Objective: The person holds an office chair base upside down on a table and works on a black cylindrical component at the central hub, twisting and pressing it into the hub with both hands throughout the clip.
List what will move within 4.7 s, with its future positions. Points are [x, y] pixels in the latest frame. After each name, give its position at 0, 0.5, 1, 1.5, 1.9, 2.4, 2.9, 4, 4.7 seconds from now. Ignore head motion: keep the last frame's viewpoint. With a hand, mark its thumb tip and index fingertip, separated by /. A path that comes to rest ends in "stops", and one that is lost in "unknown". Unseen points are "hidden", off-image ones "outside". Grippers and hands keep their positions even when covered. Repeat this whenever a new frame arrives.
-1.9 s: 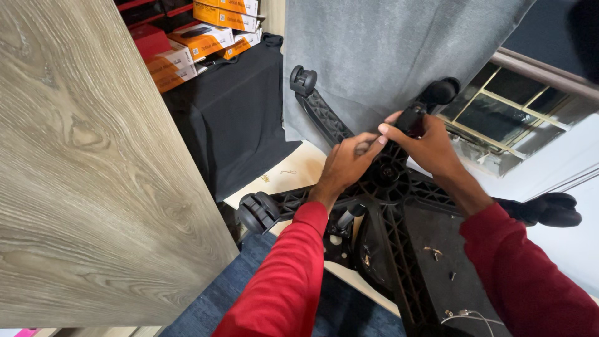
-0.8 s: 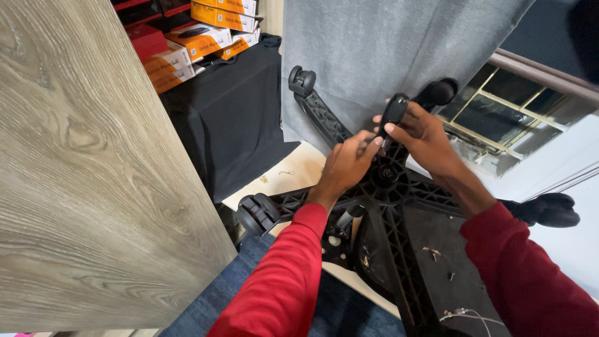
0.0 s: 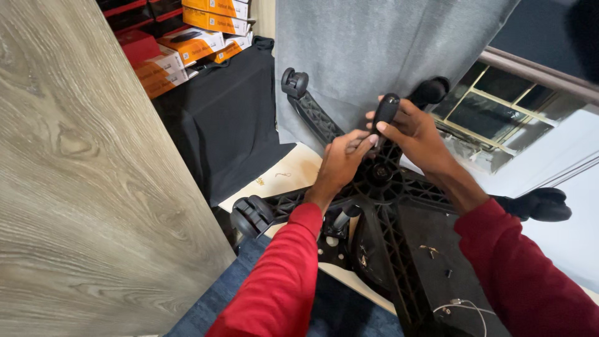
black-handled screwdriver: [377, 131] [376, 129] [373, 135] [381, 136] [389, 127] [387, 138] [387, 142] [373, 140] [378, 142]
left hand: [375, 138]/[374, 135] [373, 141]/[373, 137] [377, 147]/[369, 141] [363, 139]/[363, 133] [359, 180]/[356, 162] [389, 169]/[374, 149] [384, 153]/[371, 148] [372, 152]/[371, 152] [380, 152]/[372, 148]
right hand: [383, 126]/[379, 106] [378, 128]/[377, 114] [368, 131]/[374, 124] [376, 128]/[390, 128] [389, 113]/[399, 90] [385, 128]/[396, 107] [382, 137]/[388, 131] [380, 136]/[376, 121] [374, 137]/[378, 122]

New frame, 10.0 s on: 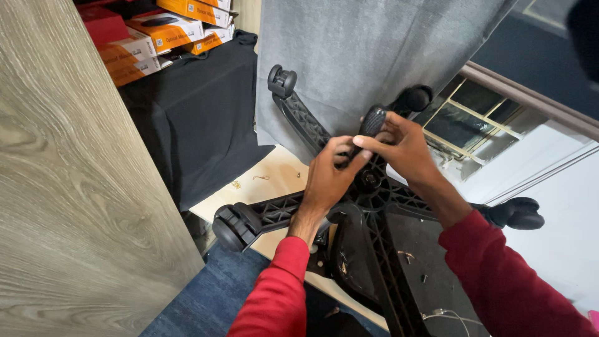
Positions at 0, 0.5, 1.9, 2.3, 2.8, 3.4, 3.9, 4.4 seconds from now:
left hand: [364, 155]/[351, 141] [366, 154]/[354, 147] [353, 145]/[360, 146] [350, 145]/[356, 146] [357, 151]/[353, 144] [356, 150]/[356, 155] [354, 149]/[357, 149] [358, 152]/[353, 147]

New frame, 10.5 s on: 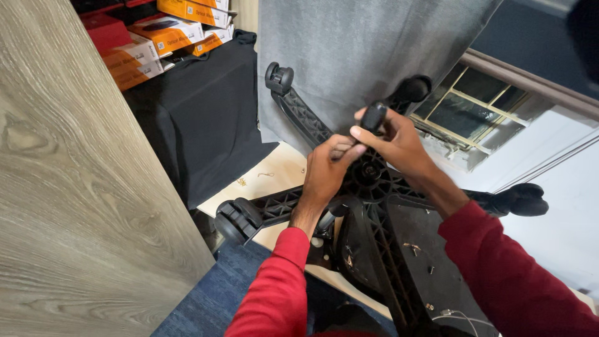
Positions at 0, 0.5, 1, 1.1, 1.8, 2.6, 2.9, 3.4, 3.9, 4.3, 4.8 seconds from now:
black-handled screwdriver: [363, 136] [356, 131] [402, 117] [397, 124] [379, 151] [385, 153] [387, 156] [380, 148] [373, 147] [375, 147] [378, 145]
left hand: [362, 147]/[357, 142] [355, 141]/[360, 140] [348, 183]/[343, 155] [347, 181]/[341, 155] [349, 189]/[343, 169] [366, 194]/[351, 185] [398, 177]/[375, 158] [382, 160]/[368, 152] [383, 152]/[375, 148] stops
right hand: [356, 133]/[355, 118] [364, 130]/[357, 115] [416, 101]/[418, 90] [409, 111]/[410, 92] [384, 146]/[388, 124] [389, 151]/[391, 130] [395, 152]/[391, 128] [372, 136]/[372, 118] [370, 148]/[360, 126] [370, 134]/[368, 116] [364, 137]/[364, 122]

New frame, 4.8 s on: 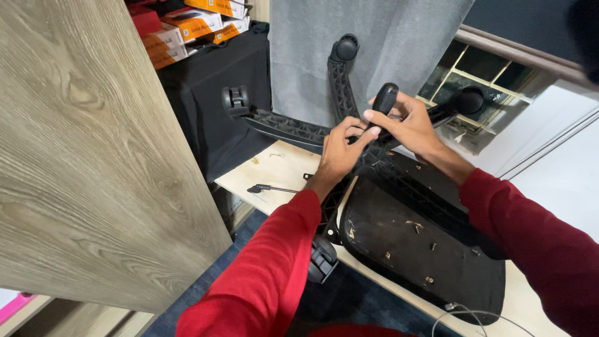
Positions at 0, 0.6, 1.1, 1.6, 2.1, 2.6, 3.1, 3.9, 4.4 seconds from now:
left hand: [380, 126]/[371, 123] [372, 116]/[373, 117] [385, 126]/[374, 123] [385, 125]/[375, 121] [378, 122]/[375, 120] [371, 124]/[370, 121] [378, 130]/[364, 119] [383, 130]/[369, 120] [378, 129]/[371, 126]
right hand: [362, 109]/[363, 97] [378, 111]/[368, 96] [370, 112]/[367, 95] [370, 109]/[372, 99] [377, 106]/[372, 91] [383, 110]/[375, 95] [375, 110]/[372, 93] [374, 105]/[370, 92] [373, 111]/[371, 95]

